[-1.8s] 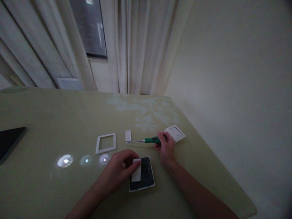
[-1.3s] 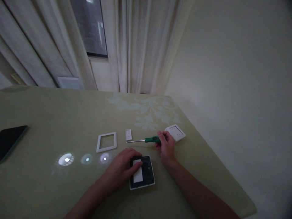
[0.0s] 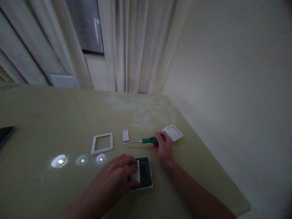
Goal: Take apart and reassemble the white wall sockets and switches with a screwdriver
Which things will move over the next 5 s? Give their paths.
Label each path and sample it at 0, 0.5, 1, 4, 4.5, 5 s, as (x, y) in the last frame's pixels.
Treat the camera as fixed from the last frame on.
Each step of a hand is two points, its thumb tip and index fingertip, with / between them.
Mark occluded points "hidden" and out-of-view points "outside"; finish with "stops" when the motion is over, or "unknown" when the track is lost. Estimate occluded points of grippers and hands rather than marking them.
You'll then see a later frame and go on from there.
green-handled screwdriver: (144, 141) (144, 140) (147, 132) (145, 136) stops
white switch rocker: (125, 135) (125, 135) hidden (143, 163) (140, 155) (142, 162)
left hand: (134, 181)/(139, 173) (132, 181)/(138, 173) (127, 138)/(131, 134) (134, 176)/(143, 176) (139, 154)/(140, 155) (140, 153)/(141, 152)

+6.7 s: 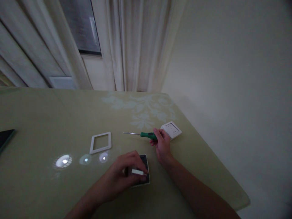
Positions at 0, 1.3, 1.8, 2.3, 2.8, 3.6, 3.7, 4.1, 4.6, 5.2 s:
white switch rocker: (139, 172) (141, 165) (142, 170) stops
left hand: (146, 176)/(146, 176) (149, 167)/(148, 158) (145, 157)/(151, 158) (144, 160)/(147, 151) (144, 163)/(144, 153) (144, 160)/(145, 155) (145, 162)/(144, 157) (145, 162)/(145, 156) (144, 163)/(147, 155) (143, 163)/(146, 158)

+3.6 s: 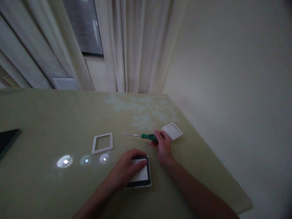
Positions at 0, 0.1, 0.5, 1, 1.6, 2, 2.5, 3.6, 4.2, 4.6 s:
green-handled screwdriver: (143, 136) (143, 135) (143, 136) (143, 136) (144, 134) (143, 134) (143, 134) (144, 134) (143, 134) (147, 126)
left hand: (145, 161)/(145, 156) (146, 163)/(145, 158) (146, 163)/(146, 157) (145, 164)/(148, 156) (144, 164)/(147, 159) (141, 172)/(146, 161) (146, 182)/(138, 161) (147, 181)/(139, 163) (146, 180)/(140, 161) (140, 181)/(143, 152)
right hand: (155, 129)/(156, 135) (155, 129)/(156, 135) (155, 129)/(156, 135) (155, 129)/(156, 135) (155, 128)/(156, 134) (155, 128)/(156, 133) (155, 128)/(156, 133) (155, 128)/(156, 133) (155, 128)/(156, 133) (151, 131)/(150, 128)

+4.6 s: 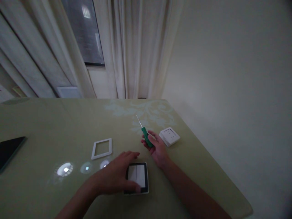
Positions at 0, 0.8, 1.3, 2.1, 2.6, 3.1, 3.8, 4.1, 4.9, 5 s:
green-handled screwdriver: (144, 131) (145, 144) (145, 143) (145, 143) (144, 143) (143, 144) (141, 146) stops
white switch box with dark face: (136, 178) (129, 160) (130, 162) (130, 161) (131, 161) (132, 162) (127, 162) stops
white switch rocker: (132, 176) (125, 165) (125, 169) (128, 167) (128, 167) (128, 168) (124, 168) (124, 168) (120, 165) (120, 165)
white switch rocker: (141, 176) (134, 161) (136, 165) (137, 163) (138, 163) (138, 165) (134, 164) (134, 164) (130, 163) (130, 163)
left hand: (138, 186)/(141, 157) (132, 162)/(126, 145) (133, 164)/(128, 154) (136, 169)/(127, 151) (137, 170)/(128, 149) (138, 169)/(128, 151) (133, 164)/(126, 153) (133, 164)/(126, 153) (127, 160)/(125, 154) (127, 160)/(125, 151)
right hand: (148, 135)/(148, 133) (132, 161)/(141, 152) (134, 166)/(139, 149) (135, 160)/(138, 149) (136, 159)/(138, 150) (135, 160)/(139, 152) (133, 164)/(133, 154) (134, 164)/(134, 154) (134, 165)/(137, 155) (134, 166)/(137, 156)

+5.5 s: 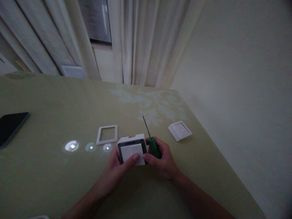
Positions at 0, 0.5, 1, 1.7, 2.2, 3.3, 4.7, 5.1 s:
white switch box with dark face: (132, 150) (133, 150) (134, 150) (134, 151) (138, 153) (138, 154) stops
white switch rocker: (127, 154) (128, 155) (129, 155) (130, 154) (134, 159) (134, 159) (132, 153) (132, 156)
white switch rocker: (138, 153) (139, 153) (140, 153) (141, 154) (143, 157) (144, 158) (142, 151) (141, 154)
left hand: (136, 152)/(129, 136) (139, 152)/(129, 135) (140, 152)/(131, 140) (138, 149)/(133, 140) (136, 148)/(136, 144) (139, 149)/(136, 147) (143, 156)/(134, 138) (124, 136)/(123, 131)
right hand: (142, 156)/(144, 145) (143, 155)/(146, 144) (142, 154)/(142, 145) (143, 150)/(143, 145) (144, 150)/(144, 145) (145, 151)/(146, 148) (146, 144)/(145, 141) (141, 148)/(145, 145)

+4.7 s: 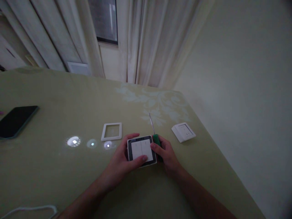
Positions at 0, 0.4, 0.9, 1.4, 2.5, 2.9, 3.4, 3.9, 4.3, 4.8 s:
green-handled screwdriver: (155, 136) (153, 137) (154, 137) (153, 138) (177, 125) (214, 124) (195, 129) (178, 130) (149, 135) (149, 130)
white switch box with dark face: (142, 151) (141, 153) (144, 151) (142, 154) (145, 153) (165, 139) (174, 132) (177, 133) stops
white switch rocker: (137, 151) (137, 155) (139, 150) (138, 150) (141, 152) (162, 138) (171, 130) (173, 131) stops
white switch rocker: (146, 150) (146, 152) (148, 149) (148, 151) (150, 151) (170, 138) (179, 131) (181, 132) stops
white square cover frame: (112, 131) (112, 131) (114, 139) (135, 147) (144, 152) (165, 138) (174, 131) (178, 131) stops
white wall socket: (183, 132) (183, 132) (183, 132) (183, 132) (183, 132) (183, 132) (179, 130) (193, 133) stops
left hand: (147, 155)/(138, 137) (129, 134)/(127, 129) (120, 143)/(115, 127) (135, 153)/(136, 133) (138, 159)/(140, 137) (159, 145)/(158, 126) (168, 138)/(167, 120) (161, 136)/(156, 121) (148, 140)/(151, 130) (149, 136)/(150, 133)
right hand: (150, 143)/(148, 140) (145, 147)/(148, 144) (148, 138)/(153, 146) (149, 138)/(151, 146) (176, 124)/(169, 127) (217, 122)/(202, 124) (193, 123)/(192, 123) (177, 132)/(171, 131) (146, 138)/(147, 137) (146, 133)/(148, 131)

